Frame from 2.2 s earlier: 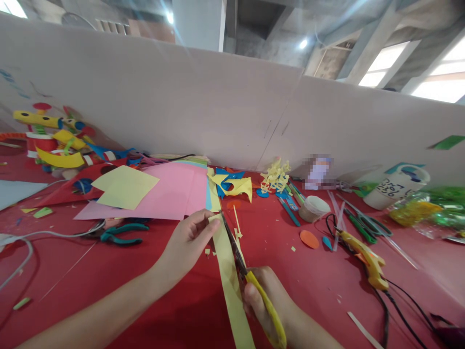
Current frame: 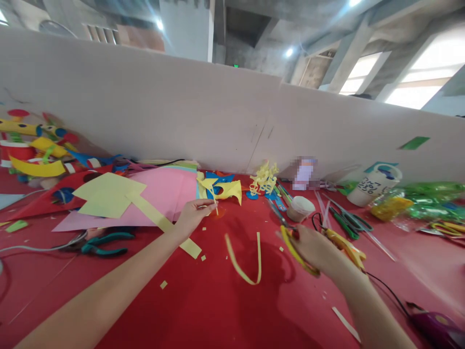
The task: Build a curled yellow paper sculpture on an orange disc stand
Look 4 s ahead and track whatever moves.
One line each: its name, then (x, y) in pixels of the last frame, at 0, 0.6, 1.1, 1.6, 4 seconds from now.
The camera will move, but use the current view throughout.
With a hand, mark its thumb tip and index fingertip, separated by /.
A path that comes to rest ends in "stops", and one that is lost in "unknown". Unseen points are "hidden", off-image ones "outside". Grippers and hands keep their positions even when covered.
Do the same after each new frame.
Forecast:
yellow-handled scissors: (290, 240) (274, 248) stops
yellow stick on orange disc stand: (215, 203) (239, 230) (221, 213) (219, 212) (219, 217)
left hand: (216, 204)/(217, 203) (240, 238)/(242, 239) (222, 215)/(222, 214) (220, 214)/(220, 215) outside
right hand: (282, 229)/(292, 240) (245, 240)/(243, 244) (410, 222)/(396, 218) unknown

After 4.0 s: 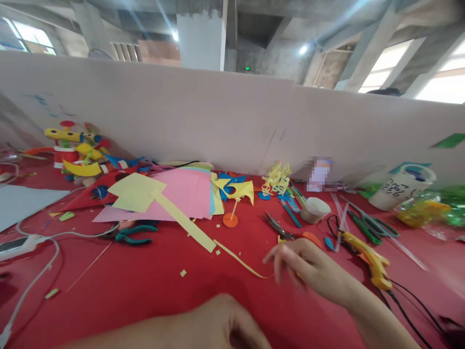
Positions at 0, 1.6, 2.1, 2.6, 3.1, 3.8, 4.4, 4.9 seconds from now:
thin yellow paper strip: (261, 276) (261, 276) (259, 275) (260, 293) (258, 304) (278, 252) stops
yellow hot glue gun: (368, 257) (368, 257) (368, 257) (368, 257) (368, 257) (368, 257) (395, 242) (418, 229)
left hand: outside (253, 283)/(239, 312) (246, 287)/(226, 319) (230, 217)/(227, 207) (236, 215)/(239, 214) (232, 215)/(234, 216) (230, 215)/(233, 213) (237, 217)/(243, 222)
right hand: (271, 250)/(276, 286) (372, 205)/(354, 201) outside/(246, 295) (302, 321)/(292, 312) (229, 269)/(231, 269) (296, 226)/(295, 229) unknown

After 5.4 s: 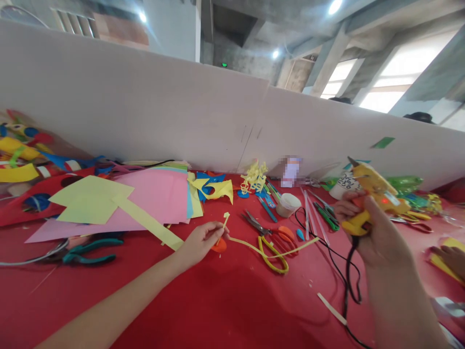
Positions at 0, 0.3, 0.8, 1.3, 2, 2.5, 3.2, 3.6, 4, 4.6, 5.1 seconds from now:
thin yellow paper strip: (270, 256) (270, 256) (270, 256) (270, 256) (270, 256) (270, 256) (270, 256) (270, 256) (270, 256) (225, 229) (229, 239)
yellow stick on orange disc stand: (222, 233) (218, 228) (217, 228) (217, 227) (217, 228) (218, 227) (216, 226) (208, 219) stops
yellow hot glue gun: (376, 192) (304, 205) (252, 225) (252, 226) (253, 225) (253, 225) (259, 224) (345, 221) (329, 243) (325, 241) (325, 241)
left hand: (226, 230)/(232, 235) (220, 223)/(228, 224) (220, 223)/(224, 221) (221, 223)/(224, 222) (221, 223)/(224, 221) (221, 223)/(225, 222) (219, 222)/(222, 221) (211, 215)/(211, 216) (211, 218)/(211, 217) (210, 217)/(211, 215) (213, 220)/(212, 216)
right hand: (365, 195)/(367, 195) (286, 212)/(283, 212) (245, 233)/(244, 229) (246, 234)/(242, 229) (246, 233)/(243, 228) (246, 233)/(243, 228) (255, 235)/(250, 234) (342, 220)/(336, 233) (321, 223)/(334, 238) (232, 227)/(232, 229) (223, 212)/(221, 213)

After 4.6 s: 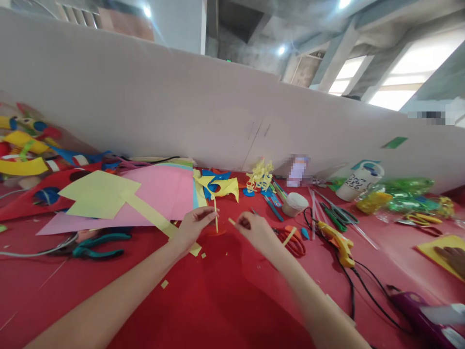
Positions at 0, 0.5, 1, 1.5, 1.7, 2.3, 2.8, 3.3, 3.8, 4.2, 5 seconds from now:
thin yellow paper strip: (237, 226) (248, 236) (243, 234) (239, 234) (238, 234) (240, 245) (232, 237) (236, 247) (237, 248) (233, 230) (219, 263)
yellow stick on orange disc stand: (217, 217) (219, 217) (220, 219) (220, 219) (219, 218) (219, 218) (219, 216) (219, 217) (219, 218) (213, 217) (217, 232)
left hand: (217, 213)/(217, 211) (220, 217)/(219, 213) (222, 219)/(221, 216) (222, 219)/(222, 206) (219, 218)/(222, 206) (219, 217)/(222, 205) (216, 216)/(223, 205) (216, 217)/(220, 210) (218, 218)/(219, 215) (214, 215)/(215, 214) (229, 232)/(231, 231)
right hand: (239, 225)/(238, 227) (230, 209)/(228, 210) (228, 211)/(224, 209) (227, 212)/(222, 209) (226, 211)/(222, 208) (222, 208)/(223, 209) (223, 208)/(223, 206) (221, 207)/(221, 206) (221, 208)/(222, 207) (227, 206)/(226, 202) (227, 238)/(222, 239)

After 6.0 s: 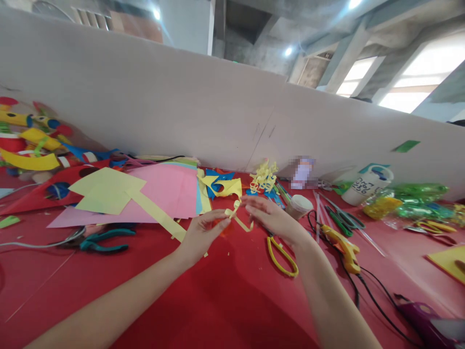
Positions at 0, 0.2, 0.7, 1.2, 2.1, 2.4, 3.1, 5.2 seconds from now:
thin yellow paper strip: (242, 223) (240, 224) (246, 225) (247, 225) (237, 206) (237, 206) (254, 215) (253, 221)
yellow stick on orange disc stand: (231, 216) (226, 214) (224, 213) (224, 214) (227, 215) (227, 214) (223, 214) (222, 218)
yellow hot glue gun: (343, 246) (343, 246) (343, 246) (343, 246) (343, 246) (343, 246) (343, 246) (371, 210)
left hand: (230, 220)/(232, 215) (226, 216)/(228, 211) (224, 214)/(225, 209) (224, 213)/(226, 203) (227, 216)/(229, 207) (226, 216)/(229, 207) (225, 213)/(226, 204) (221, 215)/(225, 207)
right hand: (246, 208)/(239, 198) (240, 227)/(238, 229) (243, 223)/(237, 216) (242, 223)/(237, 216) (236, 209)/(233, 208) (236, 209)/(234, 208) (261, 214)/(250, 212) (350, 214)/(338, 216)

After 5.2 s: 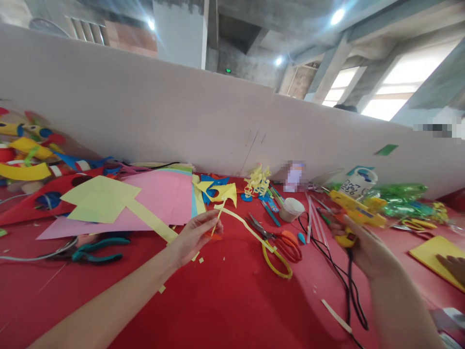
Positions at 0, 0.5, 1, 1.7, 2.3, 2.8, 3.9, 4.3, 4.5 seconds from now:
thin yellow paper strip: (248, 225) (248, 225) (248, 226) (240, 268) (223, 212) (234, 222) (229, 218) stops
yellow stick on orange disc stand: (217, 223) (217, 221) (217, 223) (221, 227) (232, 248) (229, 225) stops
yellow hot glue gun: (356, 211) (309, 217) (332, 250) stops
left hand: (217, 220)/(220, 213) (216, 220)/(220, 213) (217, 221)/(220, 215) (223, 227)/(226, 220) (237, 249)/(236, 248) (228, 230)/(227, 226) stops
right hand: (337, 215)/(328, 217) (300, 225)/(295, 221) (325, 232)/(339, 244) (234, 249)/(219, 255) (225, 221)/(227, 220) (233, 221)/(235, 219) (233, 225)/(232, 227) (239, 221)/(235, 217) (236, 222)/(232, 219)

